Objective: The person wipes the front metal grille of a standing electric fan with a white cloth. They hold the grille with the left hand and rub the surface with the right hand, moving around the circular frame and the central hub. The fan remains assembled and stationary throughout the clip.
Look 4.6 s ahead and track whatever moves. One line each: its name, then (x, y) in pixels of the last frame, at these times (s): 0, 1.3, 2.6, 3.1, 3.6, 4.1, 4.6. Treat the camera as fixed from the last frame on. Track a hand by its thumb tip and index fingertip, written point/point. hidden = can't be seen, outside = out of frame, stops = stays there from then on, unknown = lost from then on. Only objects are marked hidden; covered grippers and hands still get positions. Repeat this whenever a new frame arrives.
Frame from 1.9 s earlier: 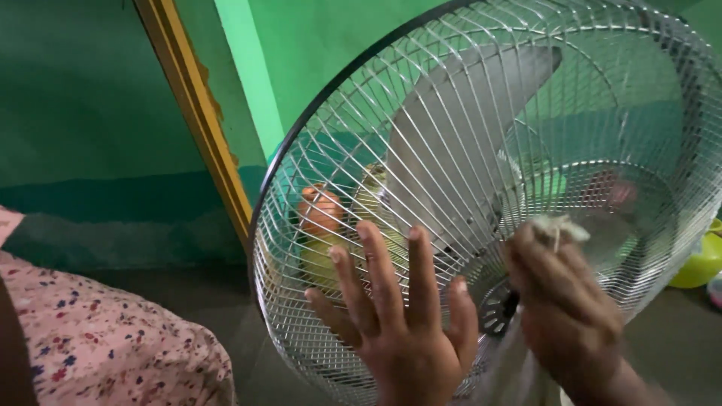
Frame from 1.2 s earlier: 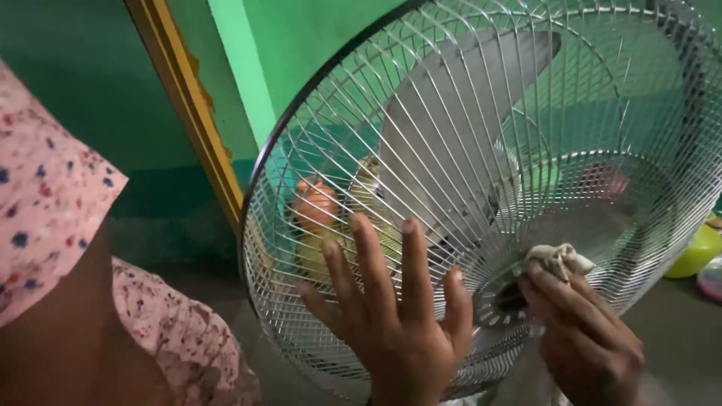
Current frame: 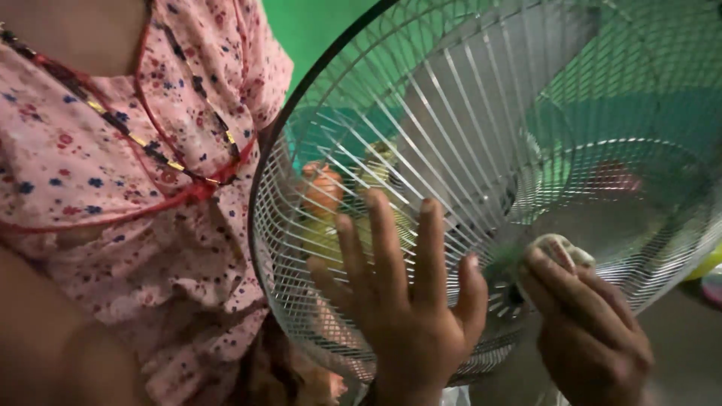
white cloth: (553, 265) (545, 283) (602, 327) (614, 339) (609, 333) (586, 370) (578, 391)
left hand: (465, 257)/(428, 202) (462, 252)/(423, 198) (464, 258)/(427, 207) (465, 255)/(428, 203) (464, 253)/(426, 204) (447, 256)/(423, 206) (432, 261)/(415, 212)
right hand: (544, 284)/(525, 263) (548, 304)/(531, 283) (656, 291)/(634, 244) (659, 293)/(641, 263) (657, 294)/(634, 257) (645, 359)/(625, 306) (615, 372)/(622, 338)

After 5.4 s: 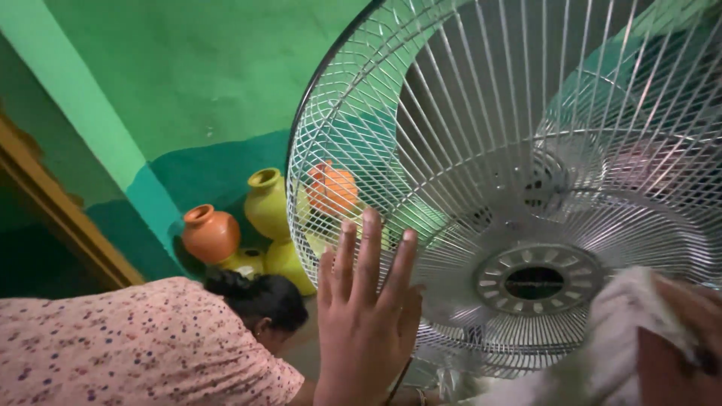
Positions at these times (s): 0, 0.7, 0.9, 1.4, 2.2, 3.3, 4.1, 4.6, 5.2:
white cloth: (609, 344) hidden hidden hidden hidden hidden hidden hidden (577, 312)
left hand: (414, 287)/(407, 234) (414, 277)/(386, 220) (414, 273)/(372, 215) (415, 274)/(361, 212) (415, 273)/(363, 212) (447, 274)/(393, 220) (458, 278)/(430, 223) (467, 278)/(465, 236) (467, 279)/(468, 238)

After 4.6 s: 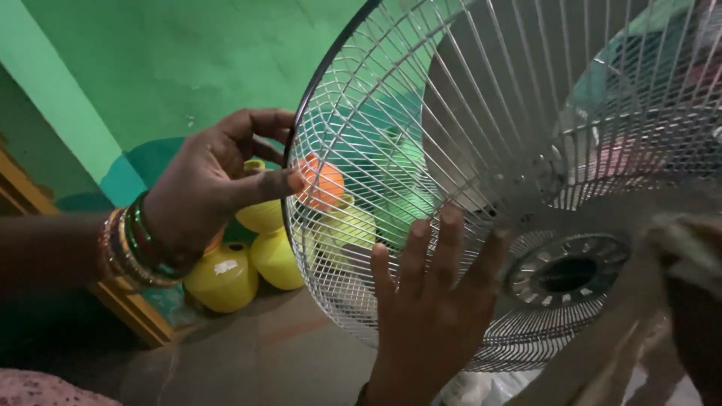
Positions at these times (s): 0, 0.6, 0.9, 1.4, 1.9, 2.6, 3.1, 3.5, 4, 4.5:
white cloth: hidden (615, 317) (652, 324) (688, 352) (658, 352) (629, 346) (643, 331) (649, 347) (649, 353) (646, 357)
left hand: (493, 279)/(497, 233) (493, 281)/(501, 235) (487, 284)/(490, 231) (492, 282)/(491, 224) (491, 280)/(492, 223) (490, 275)/(487, 218) (486, 271)/(481, 214) (494, 274)/(494, 218) (498, 276)/(499, 220) (498, 277)/(504, 223)

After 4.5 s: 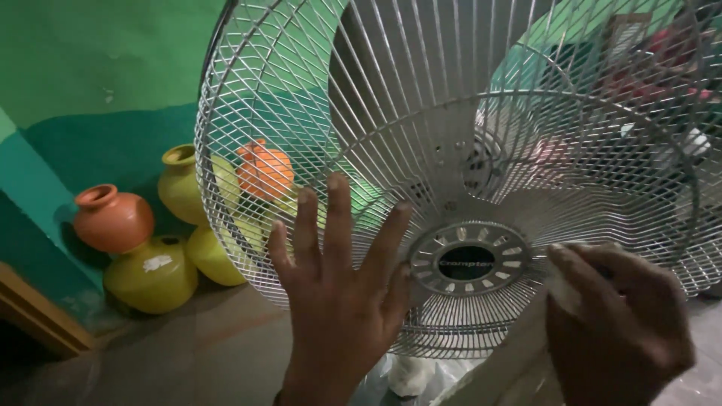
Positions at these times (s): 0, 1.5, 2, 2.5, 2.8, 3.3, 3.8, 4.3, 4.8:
white cloth: (530, 338) (545, 340) (542, 340) (531, 328) (521, 324) (521, 318) (526, 316) (514, 319) (519, 317)
right hand: (556, 272)/(556, 256) (558, 281)/(578, 271) (558, 270)/(581, 265) (541, 250)/(567, 245) (536, 258)/(561, 255) (538, 258)/(562, 246) (543, 246)/(561, 233) (532, 253)/(543, 239) (532, 246)/(538, 235)

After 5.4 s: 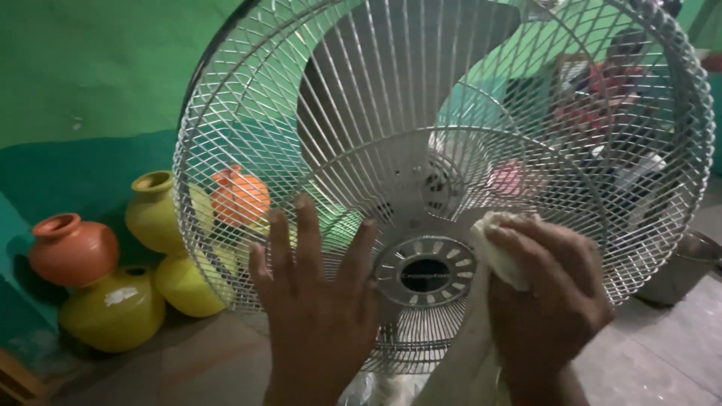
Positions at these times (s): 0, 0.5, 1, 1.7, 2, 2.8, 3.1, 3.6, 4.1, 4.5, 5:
white cloth: (476, 310) (467, 322) (483, 328) (470, 338) (479, 341) (492, 345) (473, 342) (490, 341) (492, 341) (491, 341) (479, 352)
left hand: (372, 278)/(366, 222) (374, 276)/(369, 219) (400, 286)/(399, 228) (396, 286)/(396, 229) (392, 283)/(396, 229) (392, 284)/(395, 231) (395, 285)/(396, 231) (396, 280)/(399, 231) (394, 281)/(393, 232) (391, 279)/(393, 230) (389, 289)/(395, 230)
right hand: (487, 246)/(501, 239) (488, 257)/(504, 256) (503, 269)/(518, 259) (482, 285)/(500, 280) (490, 280)/(509, 269) (510, 279)/(532, 275) (490, 275)/(511, 271) (505, 292)/(528, 286) (509, 290)/(528, 277) (500, 294)/(523, 278) (494, 306)/(515, 289)

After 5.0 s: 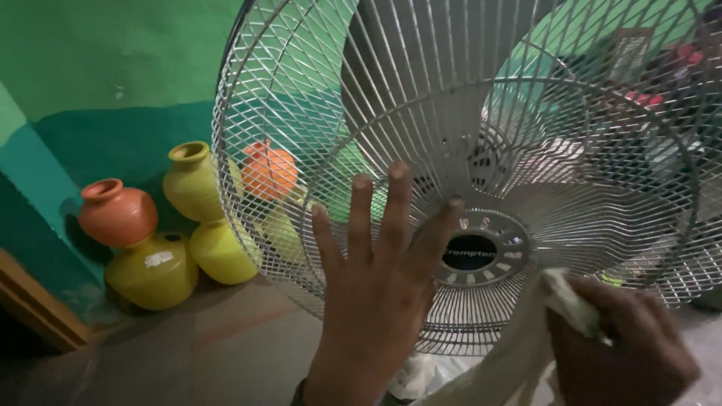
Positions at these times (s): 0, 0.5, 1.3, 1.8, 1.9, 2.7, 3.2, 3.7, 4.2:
white cloth: (528, 338) (505, 348) (502, 351) (504, 350) (498, 346) (548, 338) (535, 333) (516, 335) (507, 341)
right hand: (547, 292)/(574, 276) (527, 296)/(555, 284) (522, 296)/(549, 289) (524, 298)/(548, 287) (518, 291)/(545, 283) (593, 299)/(603, 295) (576, 302)/(586, 285) (554, 296)/(566, 280) (533, 279)/(556, 281)

